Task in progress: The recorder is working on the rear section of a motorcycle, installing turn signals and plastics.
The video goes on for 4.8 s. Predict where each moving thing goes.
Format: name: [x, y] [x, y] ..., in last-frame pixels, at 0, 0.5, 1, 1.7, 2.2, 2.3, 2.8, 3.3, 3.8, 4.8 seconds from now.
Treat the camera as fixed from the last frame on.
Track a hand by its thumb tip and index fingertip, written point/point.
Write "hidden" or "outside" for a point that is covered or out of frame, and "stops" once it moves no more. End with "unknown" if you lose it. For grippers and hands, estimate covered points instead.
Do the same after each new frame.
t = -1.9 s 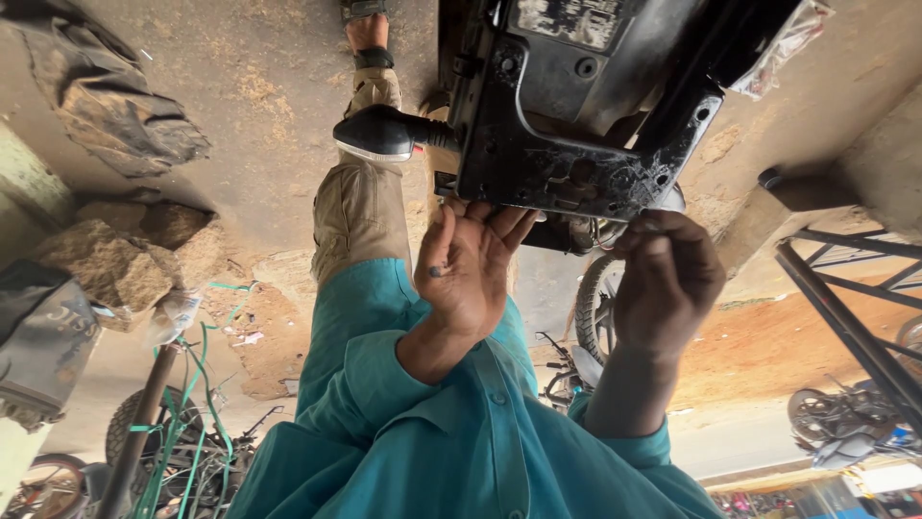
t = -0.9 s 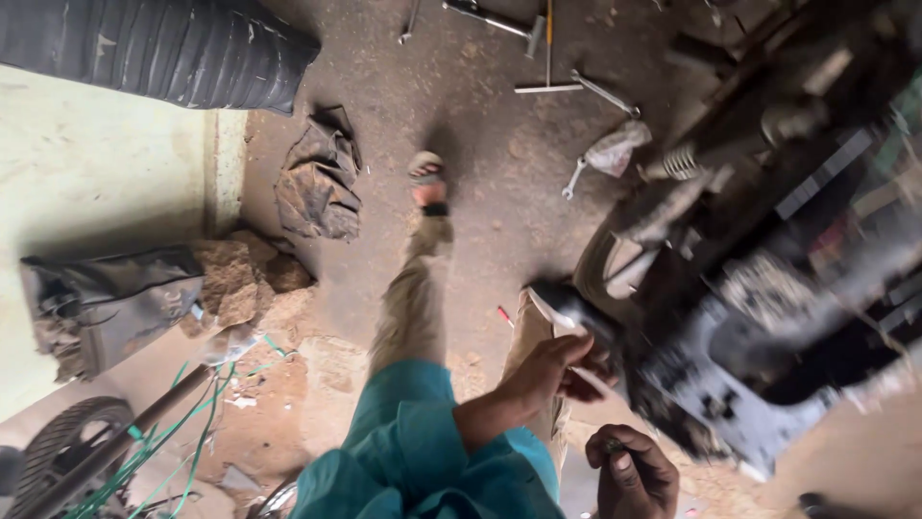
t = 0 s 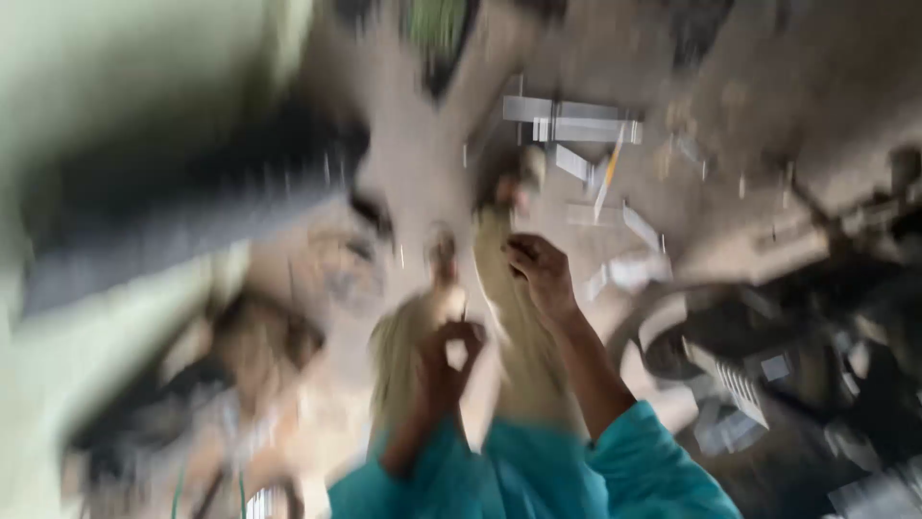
small metal bolt: [464, 316] hidden hidden hidden hidden hidden outside outside outside outside
small metal bolt: hidden hidden [493, 38] [528, 26] [770, 354] [834, 492] outside hidden hidden hidden
left hand: [491, 327]/[485, 317] [518, 169]/[512, 151] [491, 165]/[485, 146] [482, 155]/[468, 147] [828, 433]/[867, 425] outside outside outside outside outside
right hand: [509, 238]/[505, 238] [531, 73]/[536, 66] [486, 45]/[487, 43] [535, 36]/[533, 30] [771, 379]/[770, 355] [835, 509]/[840, 486] outside outside outside outside

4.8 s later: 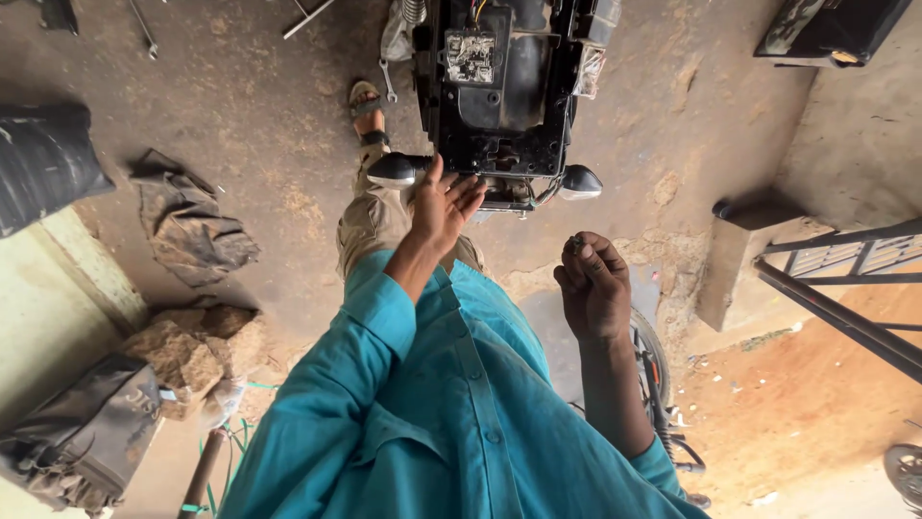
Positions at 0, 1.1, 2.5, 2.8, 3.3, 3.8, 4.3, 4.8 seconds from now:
left hand: [434, 158]/[456, 174] [453, 160]/[468, 165] [436, 157]/[471, 165] [434, 157]/[467, 164] [432, 156]/[470, 159] [429, 154]/[468, 158] [425, 149]/[473, 159] [434, 145]/[481, 157]
right hand: [587, 249]/[580, 239] [511, 188]/[514, 175] [467, 153]/[490, 170] [467, 157]/[487, 167] [467, 155]/[487, 168] [470, 157]/[489, 171] [555, 163]/[545, 171] [590, 159]/[555, 177]

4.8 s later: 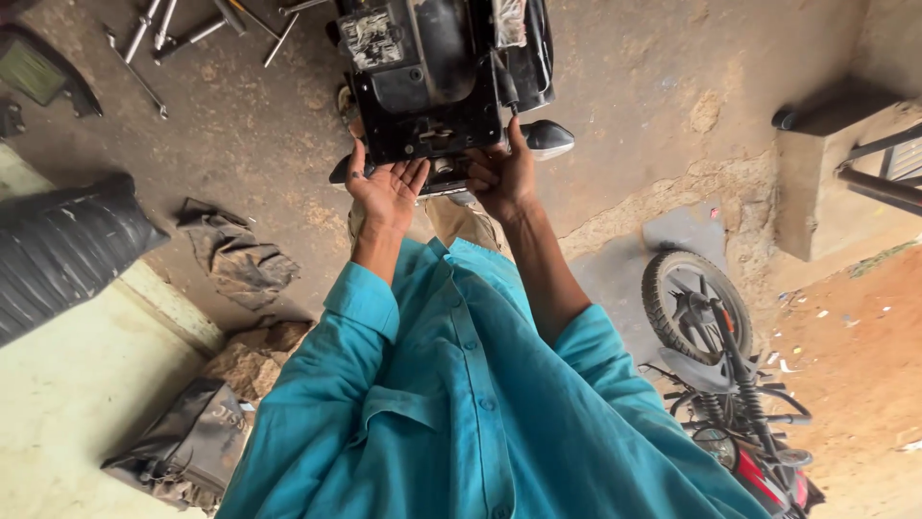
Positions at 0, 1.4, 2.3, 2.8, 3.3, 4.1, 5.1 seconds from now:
small metal bolt: hidden [541, 200] [579, 271] [498, 156] hidden hidden hidden
left hand: [352, 144]/[412, 142] [406, 144]/[458, 139] [404, 142]/[453, 140] stops
right hand: [521, 117]/[486, 145] [572, 176]/[535, 165] [582, 288]/[553, 232] [509, 167]/[499, 158] [475, 137]/[468, 128] [471, 138]/[468, 134] [463, 142]/[473, 140]

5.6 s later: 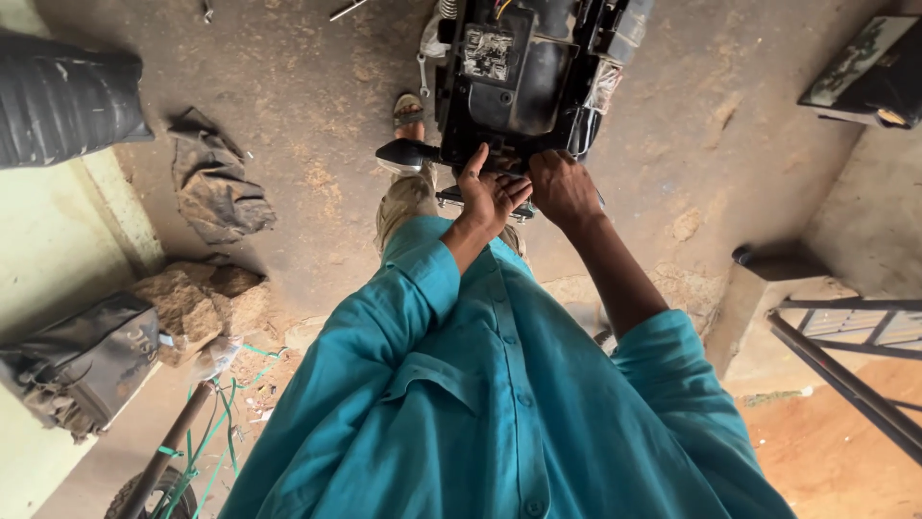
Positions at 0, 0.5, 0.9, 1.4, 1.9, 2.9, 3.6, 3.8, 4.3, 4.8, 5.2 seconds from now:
long steel T-wrench crossbar handle: outside outside outside outside outside outside outside outside outside [232, 218] [335, 349]
long steel socket extension shaft: outside outside outside outside outside outside outside outside outside [158, 203] [253, 343]
left hand: [479, 147]/[521, 162] [478, 146]/[514, 164] [474, 145]/[521, 164] [480, 147]/[529, 162] [362, 170]/[394, 189] [234, 46]/[233, 54] outside outside [155, 78]/[164, 70] [154, 271]/[166, 254] [227, 316]/[241, 299]
right hand: [532, 171]/[539, 169] [520, 162]/[541, 174] [526, 160]/[540, 174] [556, 167]/[561, 182] [411, 210]/[412, 215] outside outside outside outside [220, 204]/[201, 176] [322, 335]/[312, 339]

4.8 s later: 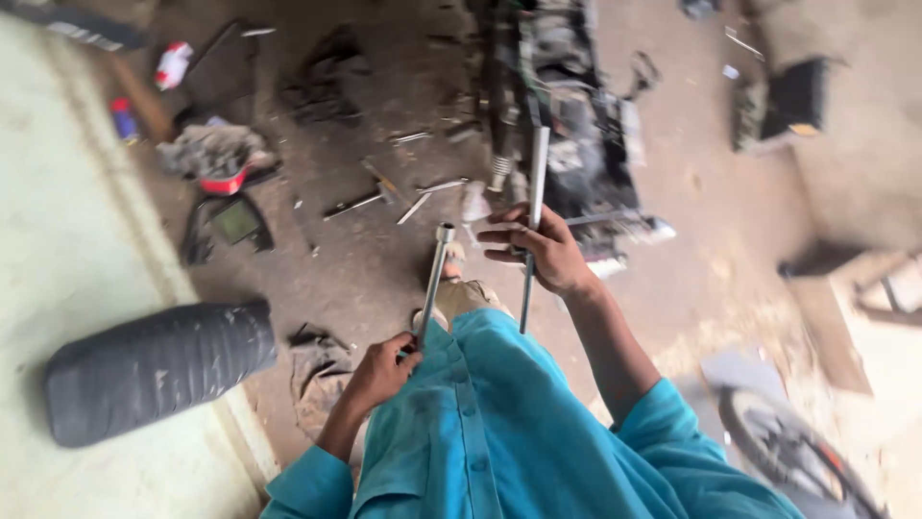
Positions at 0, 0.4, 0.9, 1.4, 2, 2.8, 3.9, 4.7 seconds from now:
long steel T-wrench crossbar handle: [533, 226] [613, 298] [745, 361] [783, 347] [745, 217] [712, 183] [729, 144] [709, 124]
long steel socket extension shaft: [434, 285] [538, 349] [667, 374] [714, 341] [682, 209] [657, 187] [664, 162] [677, 153]
left hand: [422, 354]/[422, 343] [476, 380]/[480, 365] [576, 377]/[581, 367] [618, 320]/[611, 310] [648, 213]/[625, 190] [640, 205]/[622, 189] [597, 182]/[600, 166] [685, 161]/[672, 162]
right hand: [513, 232]/[504, 215] [594, 305]/[594, 302] [725, 374]/[710, 366] [758, 359]/[747, 346] [739, 216]/[730, 214] [701, 180]/[702, 186] [713, 148]/[699, 155] [757, 170]/[748, 158]

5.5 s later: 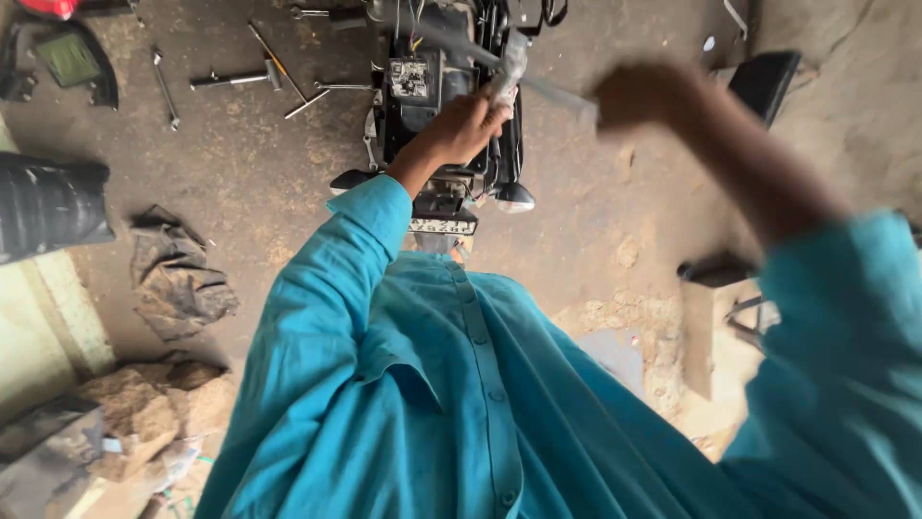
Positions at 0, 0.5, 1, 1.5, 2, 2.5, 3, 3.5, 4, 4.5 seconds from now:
long steel T-wrench crossbar handle: [511, 72] [533, 88] [532, 83] [544, 82] [542, 99] [533, 88] [528, 75] [532, 101] [534, 100] [450, 71]
long steel socket extension shaft: [500, 95] [514, 109] [512, 109] [523, 104] [522, 116] [517, 109] [512, 102] [506, 130] [496, 137] [434, 125]
left hand: [506, 107]/[503, 109] [523, 114]/[513, 124] [530, 112]/[525, 112] [531, 114]/[524, 121] [529, 125]/[522, 132] [512, 117]/[506, 130] [518, 118]/[513, 121] [513, 137]/[507, 146] [485, 168]/[475, 159] [436, 151]/[423, 149]
right hand: [595, 140]/[561, 125] [515, 68]/[465, 27] [556, 159]/[532, 156] [589, 68]/[545, 41] [577, 129]/[614, 123] [503, 125]/[500, 111] [515, 81]/[559, 109] [506, 128]/[513, 95] [509, 78]/[511, 104] [451, 92]/[456, 77]

